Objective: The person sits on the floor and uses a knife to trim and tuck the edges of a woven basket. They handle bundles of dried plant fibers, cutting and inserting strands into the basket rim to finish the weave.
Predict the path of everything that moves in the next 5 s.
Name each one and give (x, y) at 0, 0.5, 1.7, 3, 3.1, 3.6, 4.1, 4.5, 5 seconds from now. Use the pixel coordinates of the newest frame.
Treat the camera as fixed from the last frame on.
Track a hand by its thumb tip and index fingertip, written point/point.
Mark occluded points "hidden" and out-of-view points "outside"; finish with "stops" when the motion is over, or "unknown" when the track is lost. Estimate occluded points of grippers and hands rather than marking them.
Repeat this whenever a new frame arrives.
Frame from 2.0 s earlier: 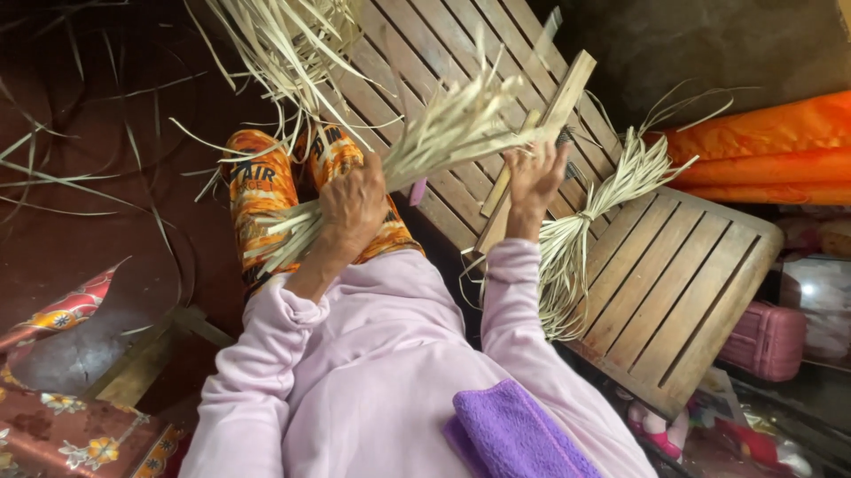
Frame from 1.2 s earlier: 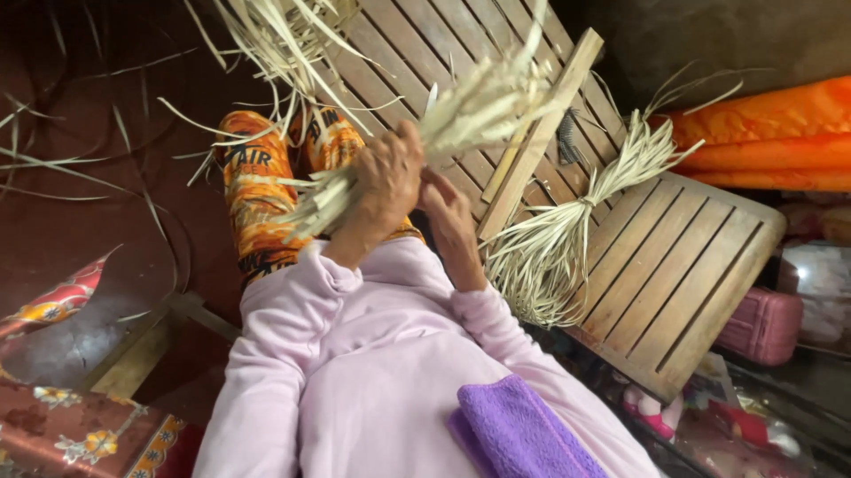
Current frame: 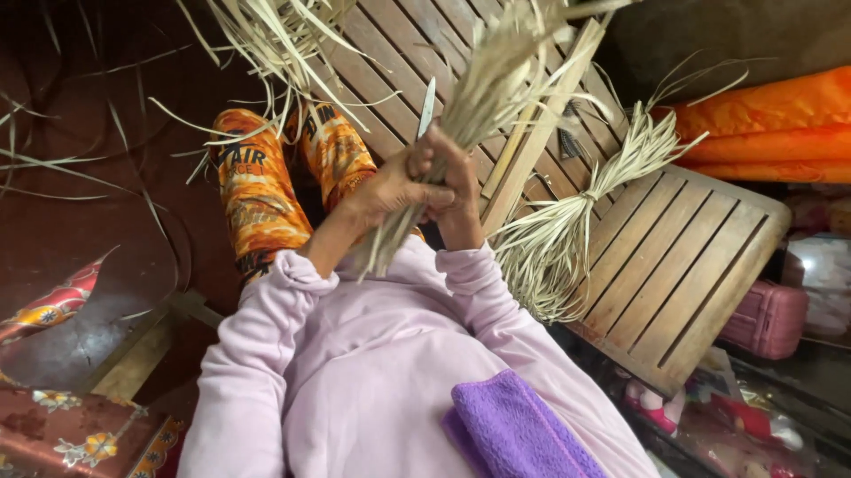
loose bundle of dried fibers: (452, 135) (444, 172) (388, 172) (386, 173) (388, 169) (390, 174) stops
tied bundle of dried fibers: (588, 198) (588, 198) (622, 222) (601, 210) stops
long wooden slat: (541, 126) (541, 126) (541, 126) (590, 132) stops
left hand: (454, 195)/(441, 170) (435, 215)/(416, 220) (399, 212)/(382, 221) (399, 210)/(383, 220) stops
right hand: (436, 123)/(429, 142) (494, 84)/(492, 80) (606, 264)/(624, 249) (510, 178)/(523, 173) (518, 186)/(526, 184) (513, 181)/(515, 181) (498, 208)/(499, 205) (501, 226)/(498, 227) (498, 249)/(498, 254)

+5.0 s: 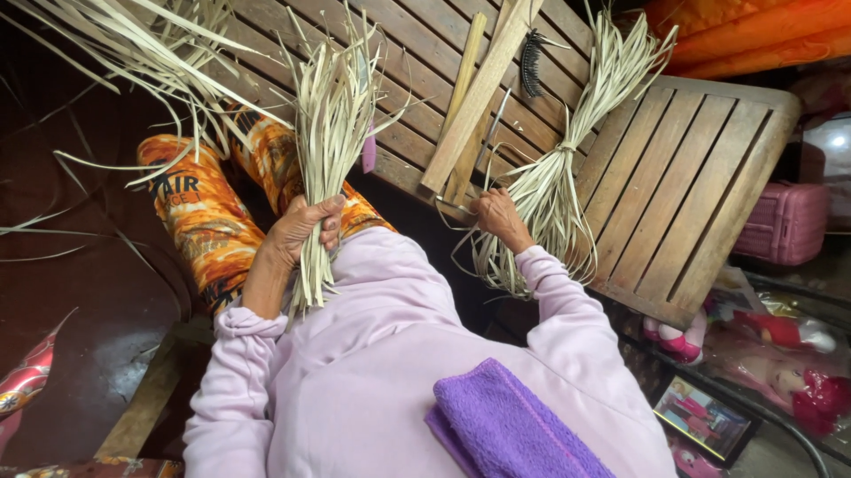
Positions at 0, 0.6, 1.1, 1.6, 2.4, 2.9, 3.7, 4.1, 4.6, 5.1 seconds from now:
loose bundle of dried fibers: (326, 159) (340, 163) (462, 123) (635, 100) (592, 129) (598, 131) (484, 63) (456, 52) stops
left hand: (348, 197)/(334, 213) (365, 201)/(351, 215) (438, 188)/(426, 166) (437, 241)/(428, 207) (415, 228)/(410, 212) (415, 227)/(410, 212) (413, 223)/(409, 212) (409, 217)/(407, 207) (407, 215)/(406, 206) (403, 214)/(404, 202)
right hand: (473, 211)/(475, 216) (448, 206)/(446, 196) (415, 149)/(401, 145) (596, 119)/(617, 117) (563, 156)/(574, 164) (566, 162)/(577, 155) (466, 53)/(492, 51) (435, 57)/(444, 65) (435, 55)/(485, 52) (493, 129)/(502, 133)

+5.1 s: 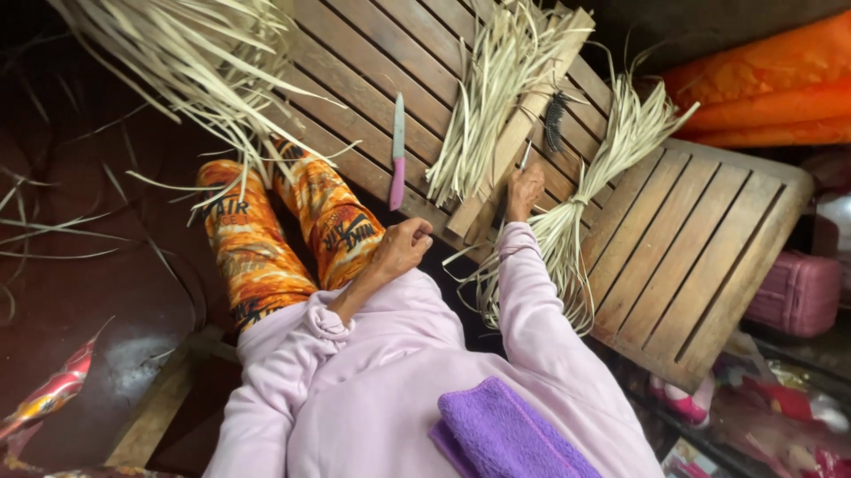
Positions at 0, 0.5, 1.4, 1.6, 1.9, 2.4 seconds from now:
thin metal pick: (525, 157) (551, 154) (385, 81) (300, 49) (150, 42) outside
left hand: (428, 238)/(430, 227) (254, 147)/(261, 140) (165, 57)/(41, 17) (317, 142)/(310, 123) (240, 129)/(258, 130) (113, 77)/(133, 82)
right hand: (519, 166)/(527, 170) (543, 163)/(543, 161) (394, 120)/(394, 107) (315, 97)/(313, 72) (251, 103)/(253, 65) (383, 172)/(389, 152)

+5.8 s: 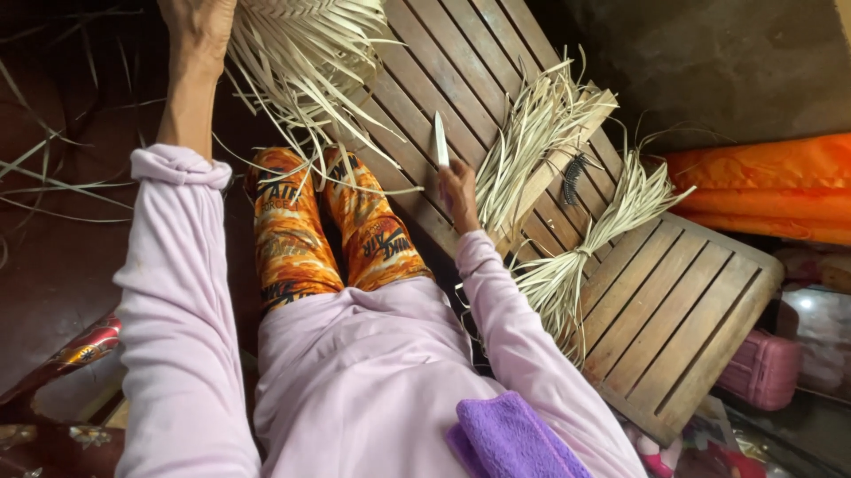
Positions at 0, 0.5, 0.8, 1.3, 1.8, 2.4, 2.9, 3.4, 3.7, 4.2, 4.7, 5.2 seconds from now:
knife with purple handle: (444, 159) (472, 189) (496, 231) (453, 232) (440, 218) (448, 238) (517, 311) (522, 293) (481, 294) (458, 295) stops
woven basket: hidden hidden hidden (305, 167) (349, 151) (379, 157) (398, 226) (397, 224) (383, 220) (362, 224) stops
right hand: (440, 164)/(439, 160) (466, 174)/(467, 161) (491, 224)/(493, 210) (448, 253)/(447, 236) (418, 231)/(413, 227) (424, 245)/(421, 249) (479, 321)/(482, 327) (503, 318)/(508, 294) (482, 323)/(488, 303) (467, 318)/(471, 301) stops

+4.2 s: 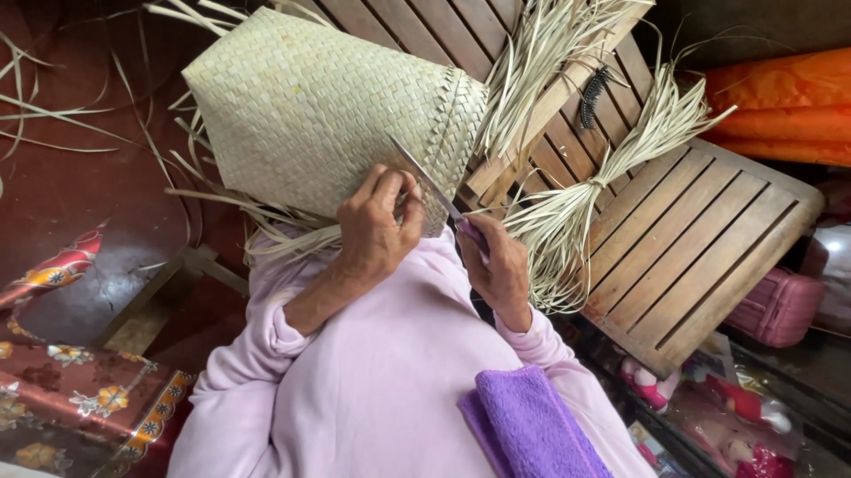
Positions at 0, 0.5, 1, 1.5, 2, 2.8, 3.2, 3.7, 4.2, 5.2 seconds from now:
knife with purple handle: (449, 208) (443, 210) (441, 209) (438, 213) (437, 211) (412, 195) (413, 194) (438, 174) (443, 200) (446, 206)
woven basket: (332, 119) (326, 120) (327, 118) (326, 116) (326, 113) (319, 113) (316, 111) (318, 101) (316, 110) (317, 114)
left hand: (413, 190)/(412, 196) (412, 196)/(410, 203) (409, 198)/(406, 200) (406, 202)/(404, 205) (401, 201)/(402, 206) (400, 202)/(401, 205) (401, 197)/(401, 200) (367, 175)/(378, 197) (410, 189)/(399, 188) (404, 191)/(395, 197)
right hand: (460, 234)/(463, 215) (457, 230)/(461, 215) (460, 226)/(459, 217) (456, 235)/(456, 224) (453, 234)/(453, 220) (439, 217)/(435, 203) (442, 220)/(437, 205) (449, 193)/(452, 176) (457, 217)/(458, 200) (468, 225)/(466, 210)

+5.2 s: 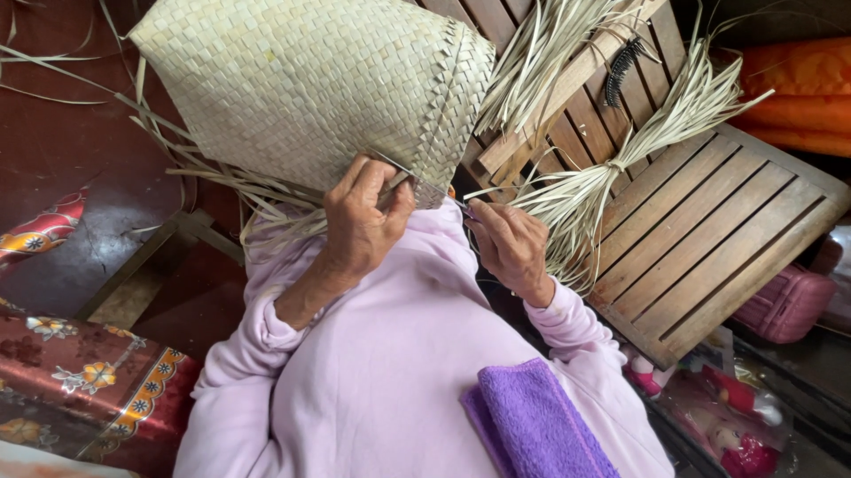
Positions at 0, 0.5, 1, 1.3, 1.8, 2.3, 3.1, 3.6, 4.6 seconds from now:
knife with purple handle: (448, 197) (448, 201) (446, 200) (444, 195) (429, 181) (386, 160) (411, 225) (417, 236) (543, 133)
woven basket: (312, 90) (315, 87) (313, 86) (311, 86) (306, 79) (294, 76) (314, 79) stops
left hand: (404, 179)/(395, 185) (401, 179)/(393, 190) (398, 178)/(395, 189) (397, 177)/(395, 186) (393, 174)/(395, 181) (415, 180)/(417, 179) (415, 181)/(427, 136) (416, 196)/(432, 145) (425, 215)/(431, 176)
right hand: (471, 218)/(469, 203) (477, 227)/(470, 213) (472, 225)/(466, 209) (471, 218)/(465, 202) (453, 202)/(446, 184) (431, 191)/(417, 176) (432, 192)/(408, 174) (434, 212)/(413, 188) (542, 113)/(539, 116)

